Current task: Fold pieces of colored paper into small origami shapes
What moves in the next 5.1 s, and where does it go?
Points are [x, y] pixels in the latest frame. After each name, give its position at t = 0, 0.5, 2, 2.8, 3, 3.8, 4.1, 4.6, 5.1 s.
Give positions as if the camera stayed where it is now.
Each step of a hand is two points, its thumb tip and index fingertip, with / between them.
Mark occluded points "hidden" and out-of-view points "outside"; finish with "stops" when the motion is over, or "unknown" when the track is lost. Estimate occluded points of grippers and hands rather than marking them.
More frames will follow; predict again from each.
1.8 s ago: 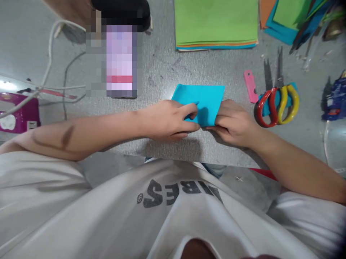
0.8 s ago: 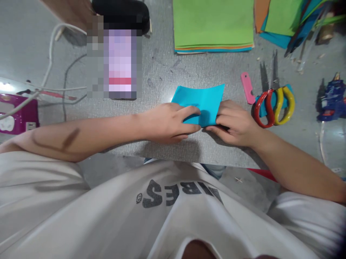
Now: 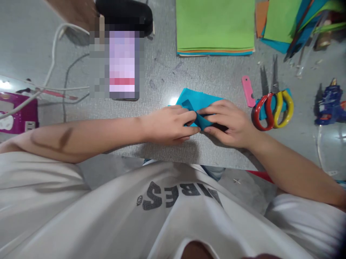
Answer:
left hand: [187, 132]/[194, 131] [179, 107]/[190, 96] [184, 113]/[187, 103] [188, 99]/[184, 99] [185, 98]/[183, 99] [186, 91]/[185, 90] [192, 125]/[190, 127] [187, 132]/[200, 130] [186, 133]/[200, 132]
right hand: [203, 130]/[200, 127] [203, 125]/[198, 126] [197, 119]/[195, 100] [202, 115]/[208, 116] [203, 114]/[208, 117] [201, 121]/[204, 113] [202, 121]/[205, 112] [203, 122]/[204, 114] [202, 126]/[200, 117]

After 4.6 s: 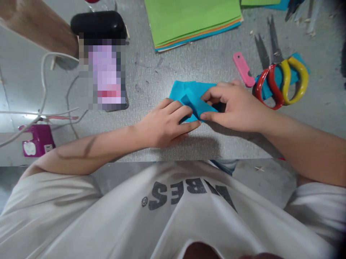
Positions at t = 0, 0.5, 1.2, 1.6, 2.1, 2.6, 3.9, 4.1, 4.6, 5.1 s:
left hand: [183, 129]/[197, 124] [183, 129]/[198, 126] [184, 132]/[198, 127] [184, 122]/[186, 121] [185, 121]/[185, 117] [185, 122]/[192, 106] [185, 124]/[195, 98] [185, 124]/[195, 97] [183, 123]/[189, 96] [187, 126]/[182, 86]
right hand: [198, 115]/[198, 107] [198, 120]/[194, 111] [203, 121]/[196, 110] [199, 120]/[199, 109] [191, 112]/[201, 109] [190, 110]/[194, 104] [201, 107]/[196, 98] [202, 107]/[195, 100] [201, 105]/[189, 107] [200, 104]/[189, 106]

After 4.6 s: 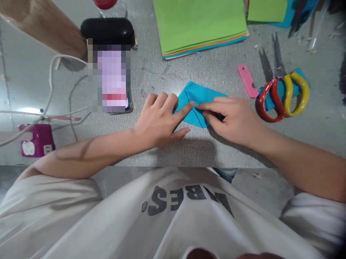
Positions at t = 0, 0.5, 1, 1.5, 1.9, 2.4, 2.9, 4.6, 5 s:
blue origami paper: [198, 104] [195, 104] [197, 104] [198, 103] [198, 102] [198, 100] [198, 98] [210, 95] [200, 93]
left hand: [186, 129]/[193, 103] [190, 132]/[187, 93] [188, 130]/[194, 108] [188, 129]/[196, 112] [187, 128]/[196, 110] [190, 129]/[194, 107] [186, 127]/[192, 105] [194, 115]/[181, 123] [200, 126]/[200, 130]
right hand: [205, 112]/[192, 113] [204, 111]/[192, 113] [203, 114]/[195, 107] [204, 119]/[197, 112] [205, 130]/[192, 106] [203, 127]/[194, 107] [195, 123]/[195, 102] unknown

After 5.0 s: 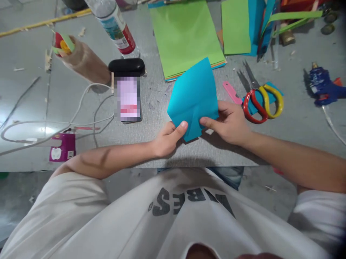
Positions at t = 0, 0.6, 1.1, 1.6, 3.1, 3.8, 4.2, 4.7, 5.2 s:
blue origami paper: [194, 102] [199, 117] [195, 119] [198, 122] [200, 123] [201, 125] stops
left hand: [194, 125]/[197, 132] [186, 128]/[185, 91] [187, 137]/[190, 97] [193, 144]/[199, 107] [189, 132]/[190, 124] [191, 131]/[191, 127] [189, 131]/[189, 127] stops
right hand: [193, 126]/[201, 120] [204, 119]/[205, 96] [202, 134]/[191, 137] [202, 137]/[191, 139] [198, 115]/[190, 115] [200, 113]/[200, 120] [196, 126]/[191, 121] [197, 125]/[191, 119] [198, 128]/[200, 120]

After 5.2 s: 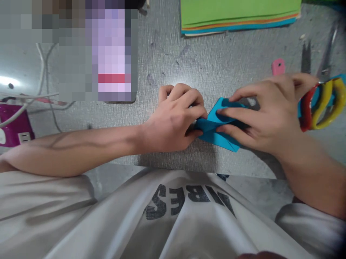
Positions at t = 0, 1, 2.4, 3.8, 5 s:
blue origami paper: [218, 125] [219, 125] [208, 141] [225, 100] [221, 113]
left hand: [200, 128]/[198, 122] [203, 127]/[201, 114] [204, 132]/[196, 123] [207, 116]/[195, 90] [217, 121]/[195, 110]
right hand: [215, 127]/[218, 115] [222, 117]/[226, 105] [206, 141]/[212, 119] [231, 118]/[249, 98] [218, 115]/[225, 114]

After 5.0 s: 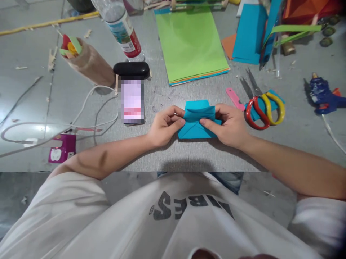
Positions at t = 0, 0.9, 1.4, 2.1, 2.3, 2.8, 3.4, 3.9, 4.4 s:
blue origami paper: [198, 120] [199, 119] [199, 120] [195, 115] [195, 115] [194, 117] [193, 116] [192, 117] [193, 120]
left hand: [192, 123]/[183, 121] [191, 126]/[186, 122] [199, 133]/[188, 124] [191, 126]/[181, 127] [192, 126]/[178, 130] [191, 126]/[178, 130] [195, 122]/[183, 126] [198, 131]/[184, 127] [200, 133]/[181, 133]
right hand: [197, 122]/[202, 121] [204, 124]/[203, 129] [207, 125]/[199, 131] [203, 119]/[207, 105] [203, 119]/[205, 111] [201, 117]/[204, 116] [204, 118]/[210, 113] [200, 119]/[203, 118] [197, 119]/[205, 103]

